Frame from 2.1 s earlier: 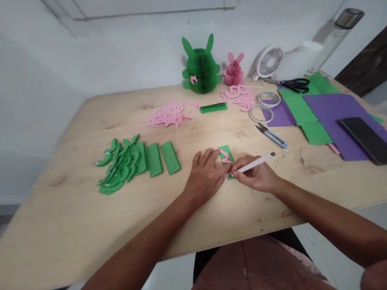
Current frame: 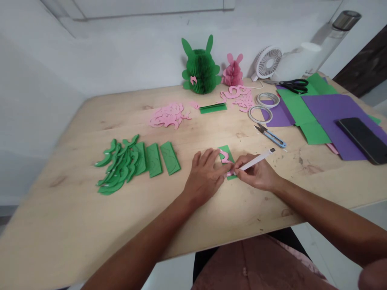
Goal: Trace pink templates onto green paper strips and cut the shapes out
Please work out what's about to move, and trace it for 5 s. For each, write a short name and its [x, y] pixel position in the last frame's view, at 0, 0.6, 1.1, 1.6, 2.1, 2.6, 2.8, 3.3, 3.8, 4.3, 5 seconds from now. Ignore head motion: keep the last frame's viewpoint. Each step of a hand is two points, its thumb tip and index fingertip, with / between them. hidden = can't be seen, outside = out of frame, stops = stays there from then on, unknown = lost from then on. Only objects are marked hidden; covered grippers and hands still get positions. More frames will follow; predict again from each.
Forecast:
right hand: [236, 173]/[236, 175] [236, 172]/[235, 174] [236, 173]/[236, 175] [236, 172]/[235, 174] [237, 170]/[237, 172] [237, 171]/[237, 172] [236, 172]/[237, 172] [236, 171]/[237, 172] [237, 171]/[236, 172] [238, 163]/[240, 165] [240, 165]/[240, 167]

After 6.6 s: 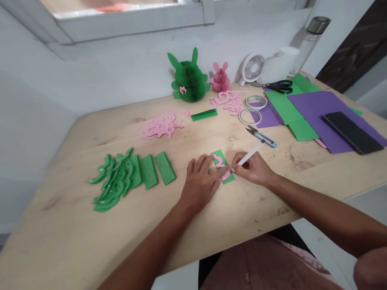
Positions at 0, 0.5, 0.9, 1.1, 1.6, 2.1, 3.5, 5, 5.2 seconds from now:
white pen: [248, 156] [248, 156] [248, 157] [248, 156] [248, 156] [248, 156] [246, 159] [250, 166] [250, 166]
right hand: [234, 168]/[234, 170] [234, 167]/[234, 169] [234, 167]/[234, 170] [234, 167]/[234, 169] [234, 168]/[234, 170] [234, 169]/[234, 171] [231, 171]/[232, 174] [231, 165]/[225, 163] [231, 165]/[225, 164]

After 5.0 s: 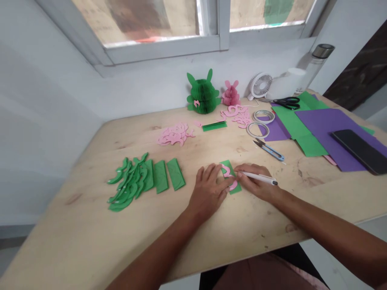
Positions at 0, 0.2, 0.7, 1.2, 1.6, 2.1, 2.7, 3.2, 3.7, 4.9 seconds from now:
white pen: [257, 177] [257, 177] [257, 179] [258, 179] [258, 181] [256, 180] [254, 179] [256, 182] [258, 184] [258, 185]
left hand: [226, 189]/[233, 181] [226, 189]/[233, 180] [226, 188]/[229, 177] [226, 188]/[230, 179] [225, 188]/[227, 176] stops

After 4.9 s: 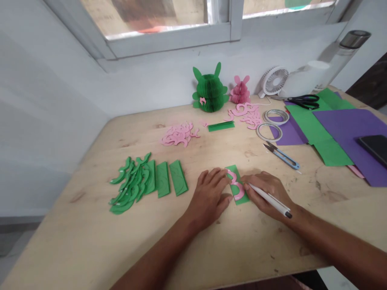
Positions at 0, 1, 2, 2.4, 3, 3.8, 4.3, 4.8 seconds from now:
white pen: [270, 199] [270, 199] [270, 199] [270, 199] [271, 198] [270, 198] [279, 172] [253, 167]
right hand: [247, 186]/[238, 183] [247, 186]/[239, 184] [247, 186]/[240, 185] [247, 186]/[240, 185] [247, 186]/[240, 185] [247, 187]/[240, 186] [253, 171]/[248, 172] [233, 171]/[235, 172]

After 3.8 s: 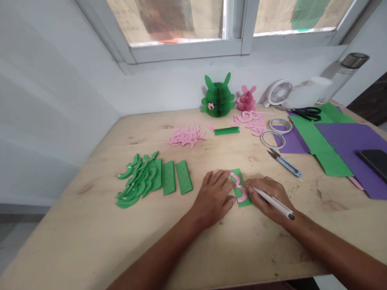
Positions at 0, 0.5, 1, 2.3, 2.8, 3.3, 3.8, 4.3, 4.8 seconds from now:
white pen: [273, 201] [282, 176] [257, 171] [256, 174] stops
right hand: [251, 190]/[243, 188] [257, 174]/[252, 175] [237, 174]/[239, 175] [236, 177]/[235, 176] stops

